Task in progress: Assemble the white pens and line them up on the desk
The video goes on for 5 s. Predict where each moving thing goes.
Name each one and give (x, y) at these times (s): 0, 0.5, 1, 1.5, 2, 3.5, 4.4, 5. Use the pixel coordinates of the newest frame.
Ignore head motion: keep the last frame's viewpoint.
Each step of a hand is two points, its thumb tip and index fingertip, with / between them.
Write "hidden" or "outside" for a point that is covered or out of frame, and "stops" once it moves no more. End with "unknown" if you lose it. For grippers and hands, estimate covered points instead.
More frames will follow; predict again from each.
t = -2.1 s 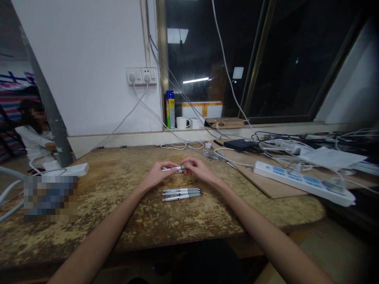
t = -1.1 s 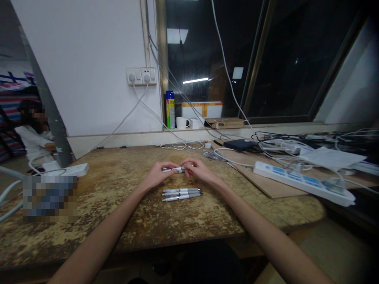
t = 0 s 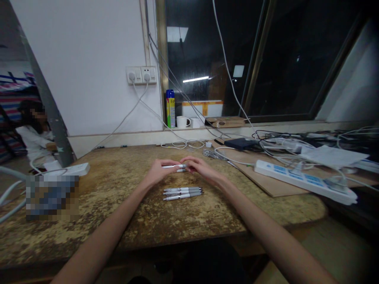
white pen with grey grip: (176, 166) (175, 161) (173, 162) (189, 159) (190, 157) (191, 157) (191, 157) (180, 156)
left hand: (180, 167)/(180, 166) (177, 161)/(176, 161) (177, 159)/(177, 166) (168, 158)/(174, 161) (168, 158)/(173, 163) (168, 160)/(173, 165) (169, 160)/(174, 165) (173, 158)/(173, 150)
right hand: (186, 165)/(181, 164) (182, 165)/(178, 165) (174, 149)/(173, 156) (193, 141)/(191, 147) (197, 141)/(194, 145) (197, 142)/(194, 142) (198, 140)/(196, 143) (178, 153)/(179, 153)

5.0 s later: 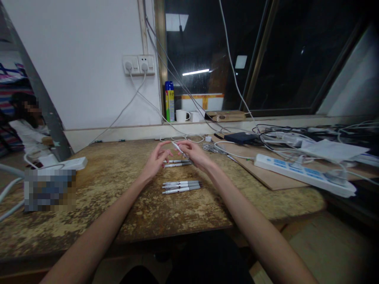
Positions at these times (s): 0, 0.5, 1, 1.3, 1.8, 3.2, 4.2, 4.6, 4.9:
white pen with grey grip: (178, 149) (177, 158) (178, 177) (178, 180) (177, 182) (181, 182) stops
white pen barrel: (174, 165) (174, 165) (174, 165) (174, 165) (174, 165) (182, 159) (177, 159) stops
left hand: (171, 151)/(171, 143) (173, 156)/(171, 160) (172, 173)/(172, 177) (171, 177)/(171, 180) (173, 181)/(173, 182) (179, 159)/(179, 159) (173, 158)/(174, 166) stops
right hand: (177, 147)/(178, 146) (181, 153)/(182, 161) (187, 175)/(186, 180) (187, 179)/(185, 180) (187, 178)/(185, 180) (196, 169)/(191, 159) (185, 162)/(186, 165) (185, 164)/(184, 162) (186, 160)/(185, 163)

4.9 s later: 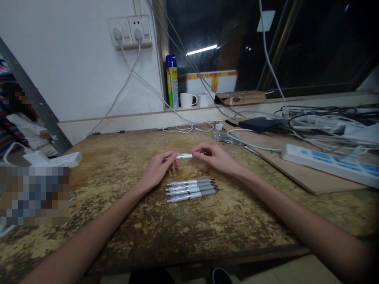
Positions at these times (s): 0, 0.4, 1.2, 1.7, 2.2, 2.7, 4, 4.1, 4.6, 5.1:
white pen barrel: (184, 156) (183, 156) (185, 156) (185, 156) (182, 153) (177, 149) (179, 150) (178, 150) (169, 145) (168, 145)
grey pen grip with ink refill: (197, 155) (198, 154) (200, 151) (201, 151) (200, 148) (201, 144) (201, 146) (201, 145) (202, 139) (203, 139)
left hand: (178, 155)/(181, 162) (177, 154)/(180, 162) (178, 153)/(175, 168) (177, 152)/(183, 162) (177, 153)/(179, 158) (175, 152)/(175, 151) (175, 152)/(177, 150) (174, 151)/(176, 150) (165, 147)/(166, 147) (165, 148)/(166, 147)
right hand: (193, 155)/(192, 158) (192, 157)/(190, 153) (195, 157)/(195, 148) (195, 158)/(199, 152) (197, 154)/(197, 149) (205, 142)/(204, 142) (201, 143)/(201, 148) (202, 142)/(201, 147) (209, 139)/(206, 141) (207, 140)/(206, 141)

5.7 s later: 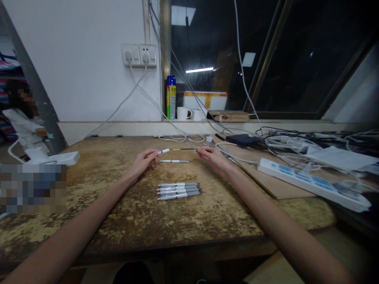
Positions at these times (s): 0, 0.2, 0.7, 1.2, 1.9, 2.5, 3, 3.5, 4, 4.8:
white pen barrel: (163, 151) (163, 151) (164, 153) (164, 151) (164, 150) (165, 152) (165, 151) (166, 151) (169, 154) (171, 157)
grey pen grip with ink refill: (195, 149) (194, 150) (195, 149) (196, 149) (195, 150) (194, 150) (193, 150) (193, 151) (188, 154) (188, 158)
left hand: (160, 153)/(161, 153) (160, 153)/(161, 153) (162, 153)/(162, 154) (161, 152)/(162, 153) (161, 152)/(162, 152) (161, 153)/(163, 153) (161, 152)/(163, 153) (161, 152)/(163, 153) (164, 155)/(166, 155) (166, 158)/(168, 157)
right hand: (196, 150)/(196, 150) (195, 151)/(195, 151) (198, 148)/(197, 151) (201, 147)/(199, 150) (198, 147)/(198, 153) (198, 148)/(198, 156) (197, 148)/(197, 157) (197, 148)/(196, 157) (191, 153)/(190, 156) (188, 156)/(188, 161)

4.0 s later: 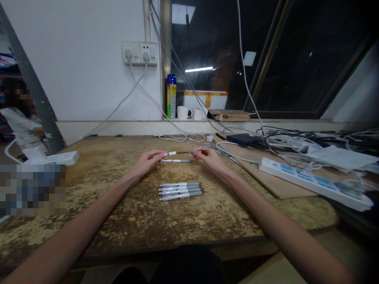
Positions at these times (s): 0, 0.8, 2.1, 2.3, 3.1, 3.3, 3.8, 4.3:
white pen barrel: (170, 154) (172, 156) (170, 155) (170, 155) (174, 158) stops
left hand: (165, 155)/(168, 154) (167, 158)/(170, 156) (166, 156)/(168, 155) (166, 156)/(168, 155) (170, 158)/(172, 159) (170, 158)/(172, 158) (172, 162)/(174, 159) (172, 161)/(174, 158)
right hand: (193, 152)/(192, 156) (189, 155)/(190, 161) (196, 151)/(193, 151) (194, 152)/(193, 152) (185, 159)/(185, 156) (185, 159)/(185, 157) (187, 154)/(185, 156) (188, 155)/(185, 153)

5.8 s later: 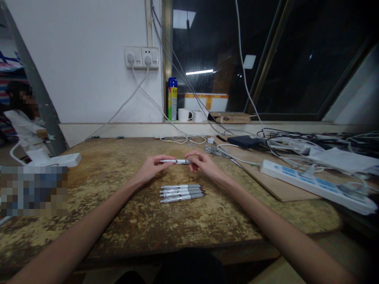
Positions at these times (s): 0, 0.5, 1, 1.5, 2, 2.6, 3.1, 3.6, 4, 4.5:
white pen barrel: (178, 161) (178, 161) (178, 162) (178, 160) (175, 159) (164, 160) (190, 148) (197, 146) stops
grey pen grip with ink refill: (189, 161) (189, 161) (189, 162) (192, 162) (189, 162) (159, 175) (184, 158) (187, 155) stops
left hand: (174, 164)/(176, 160) (173, 164)/(176, 160) (174, 166)/(176, 161) (175, 164)/(176, 159) (174, 162)/(174, 156) (168, 152)/(168, 152) (170, 158)/(170, 161) (166, 161)/(166, 164) stops
right hand: (188, 159)/(184, 158) (188, 160)/(184, 158) (188, 160)/(185, 159) (189, 157)/(184, 158) (189, 160)/(184, 159) (169, 144)/(168, 150) (200, 130)/(197, 135) (209, 132)/(206, 135) stops

